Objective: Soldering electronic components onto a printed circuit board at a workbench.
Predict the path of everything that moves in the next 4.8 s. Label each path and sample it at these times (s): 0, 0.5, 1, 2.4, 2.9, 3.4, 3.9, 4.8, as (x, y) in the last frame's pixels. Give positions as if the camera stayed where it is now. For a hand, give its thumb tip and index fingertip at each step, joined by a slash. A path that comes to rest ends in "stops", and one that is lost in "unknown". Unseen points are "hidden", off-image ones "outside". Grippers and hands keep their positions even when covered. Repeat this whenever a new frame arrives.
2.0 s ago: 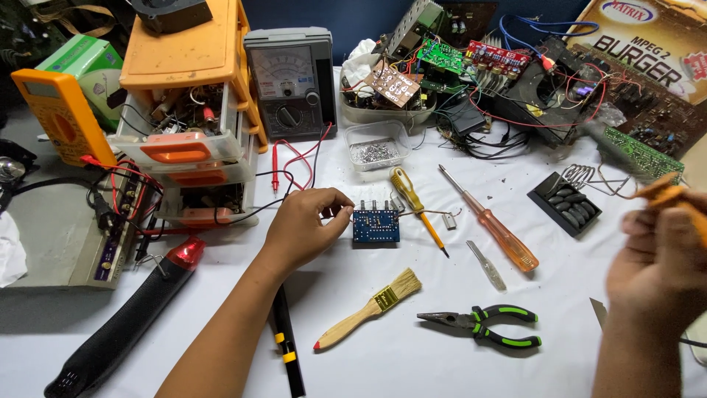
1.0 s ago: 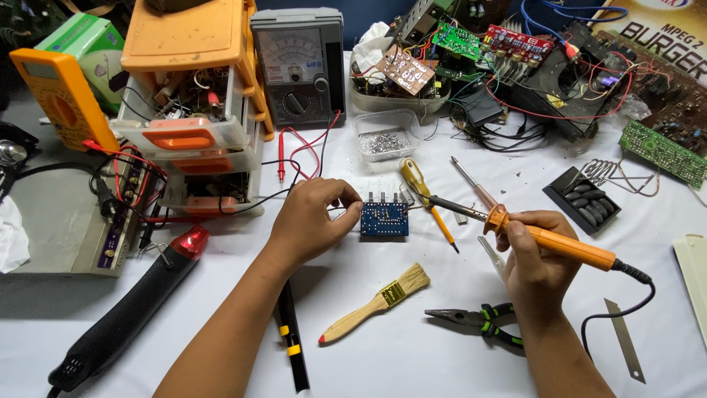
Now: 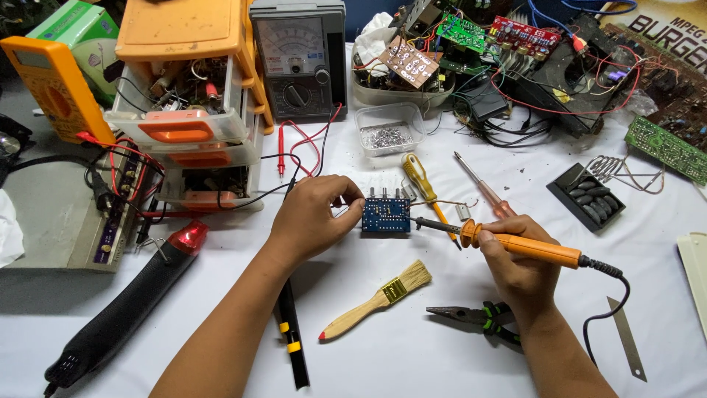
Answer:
orange soldering iron: (504, 241) (502, 241) (508, 242) (495, 237) (488, 241) (481, 241) stops
left hand: (359, 202)/(361, 199) (359, 202)/(361, 198) (358, 201)/(360, 198) (357, 215)/(356, 218) stops
right hand: (483, 229)/(485, 229) (483, 227)/(483, 229) (492, 229)/(493, 230) (475, 230)/(479, 222) (467, 235)/(471, 229) (460, 234)/(463, 228) stops

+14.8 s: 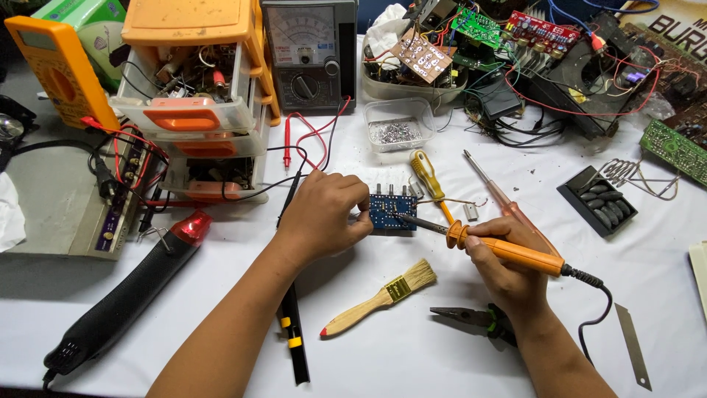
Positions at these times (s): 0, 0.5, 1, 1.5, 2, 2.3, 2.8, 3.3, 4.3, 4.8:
orange soldering iron: (487, 244) (495, 247) (515, 225) (493, 239) (490, 243) (491, 242) (488, 244) (476, 245) stops
left hand: (364, 209)/(366, 211) (364, 208)/(366, 211) (360, 209)/(363, 208) (358, 209)/(362, 209) (360, 211)/(364, 212) (357, 214)/(359, 216) (350, 222)/(354, 222) stops
right hand: (473, 234)/(471, 230) (478, 234)/(478, 230) (497, 214)/(496, 211) (476, 226)/(476, 224) (476, 228)/(475, 226) (479, 226)/(478, 225) (475, 232)/(474, 232) (459, 236)/(460, 232) stops

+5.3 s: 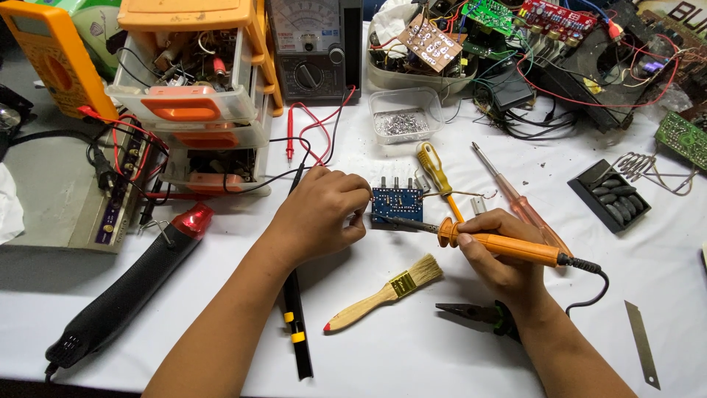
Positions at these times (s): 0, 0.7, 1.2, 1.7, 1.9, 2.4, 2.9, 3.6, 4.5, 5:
orange soldering iron: (479, 241) (480, 242) (486, 237) (485, 237) (485, 238) (486, 237) (489, 235) (498, 231) (477, 238) (473, 242)
left hand: (356, 215)/(362, 214) (354, 212)/(359, 213) (355, 212)/(359, 213) (354, 211)/(360, 210) (353, 209)/(359, 208) (354, 209)/(358, 211) (354, 208)/(361, 207) (362, 192)/(361, 194) (365, 196)/(366, 201) (367, 196)/(366, 200)
right hand: (464, 233)/(462, 226) (464, 232)/(460, 227) (469, 228)/(466, 223) (468, 229)/(468, 222) (468, 228)/(468, 222) (471, 228)/(469, 222) (472, 227)/(470, 221) (481, 220)/(479, 216) (458, 228)/(464, 222) (453, 232)/(459, 224)

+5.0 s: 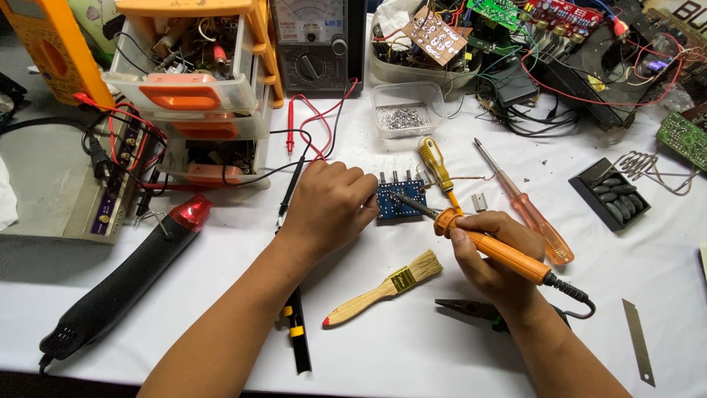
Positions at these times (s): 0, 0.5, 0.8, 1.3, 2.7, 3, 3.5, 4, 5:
orange soldering iron: (474, 239) (492, 223) stops
right hand: (454, 228)/(460, 221) (477, 212)/(478, 210) (477, 213)/(478, 209) (481, 211)/(481, 208) (474, 213)/(475, 209) (475, 213)/(476, 209) (477, 211)/(477, 209) stops

